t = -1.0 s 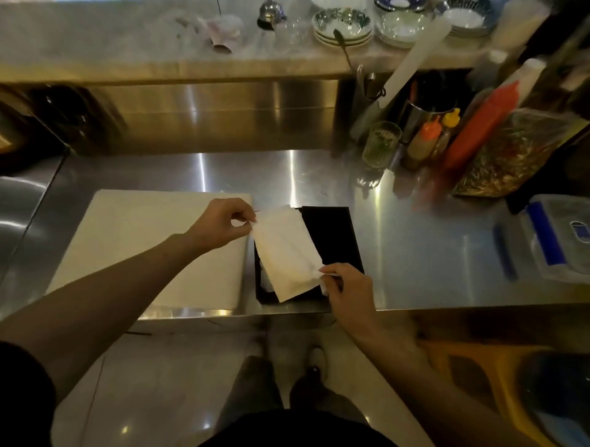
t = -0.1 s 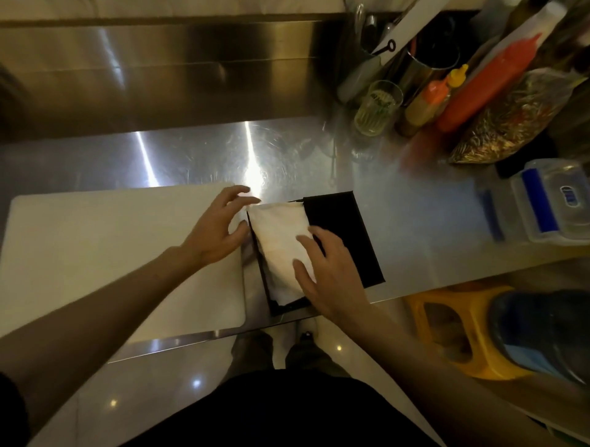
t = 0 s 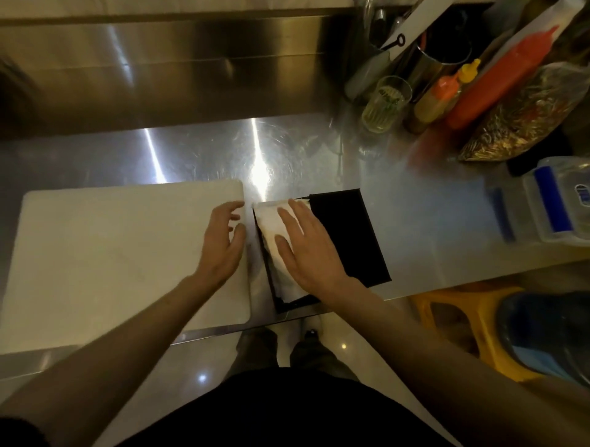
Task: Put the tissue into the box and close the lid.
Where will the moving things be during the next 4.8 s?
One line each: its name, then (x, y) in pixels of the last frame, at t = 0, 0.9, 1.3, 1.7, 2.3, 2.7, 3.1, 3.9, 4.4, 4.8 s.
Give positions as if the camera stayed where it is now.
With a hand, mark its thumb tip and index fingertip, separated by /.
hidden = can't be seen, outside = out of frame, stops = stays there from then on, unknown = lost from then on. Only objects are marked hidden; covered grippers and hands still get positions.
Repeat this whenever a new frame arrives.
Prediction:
black tissue box with hinged lid: (318, 249) (318, 249) (318, 249) (318, 249) (318, 249) (316, 247) (311, 255) (292, 255) (292, 254) (290, 233)
left hand: (242, 225)/(243, 205) (244, 261)/(235, 235) (244, 261)/(235, 235) (244, 262)/(234, 234) (256, 250)/(252, 239) (270, 239)/(280, 238) (276, 238)/(294, 239) (264, 250)/(279, 249) (273, 255)/(279, 254) (260, 236)/(271, 233)
right hand: (280, 236)/(285, 209) (270, 253)/(272, 223) (273, 257)/(277, 227) (272, 259)/(276, 228) (359, 237)/(367, 226) (382, 232)/(376, 224) (362, 236)/(347, 236) (314, 268)/(322, 253) (314, 267)/(322, 255) (314, 255)/(317, 241)

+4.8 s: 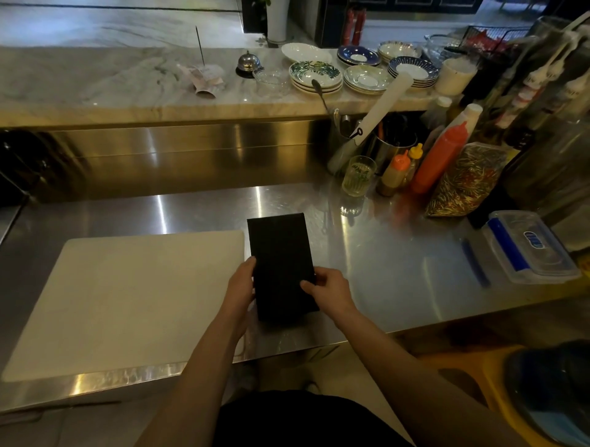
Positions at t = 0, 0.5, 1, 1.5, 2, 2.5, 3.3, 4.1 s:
white tissues: hidden hidden hidden (300, 246) (301, 261) (301, 262) (301, 262) (302, 255)
black tissue box with hinged lid: (281, 265) (275, 232) (284, 245) (302, 246) (304, 260) stops
left hand: (255, 258)/(264, 259) (225, 225)/(248, 233) (240, 216)/(260, 231) (283, 246)/(284, 230) (285, 261)/(284, 246) (285, 261)/(285, 250) stops
right hand: (302, 283)/(304, 273) (313, 238)/(302, 239) (318, 214)/(309, 226) (316, 243)/(316, 228) (316, 255)/(314, 241) (297, 260)/(301, 247) (298, 249)/(298, 251) (310, 244)/(307, 240)

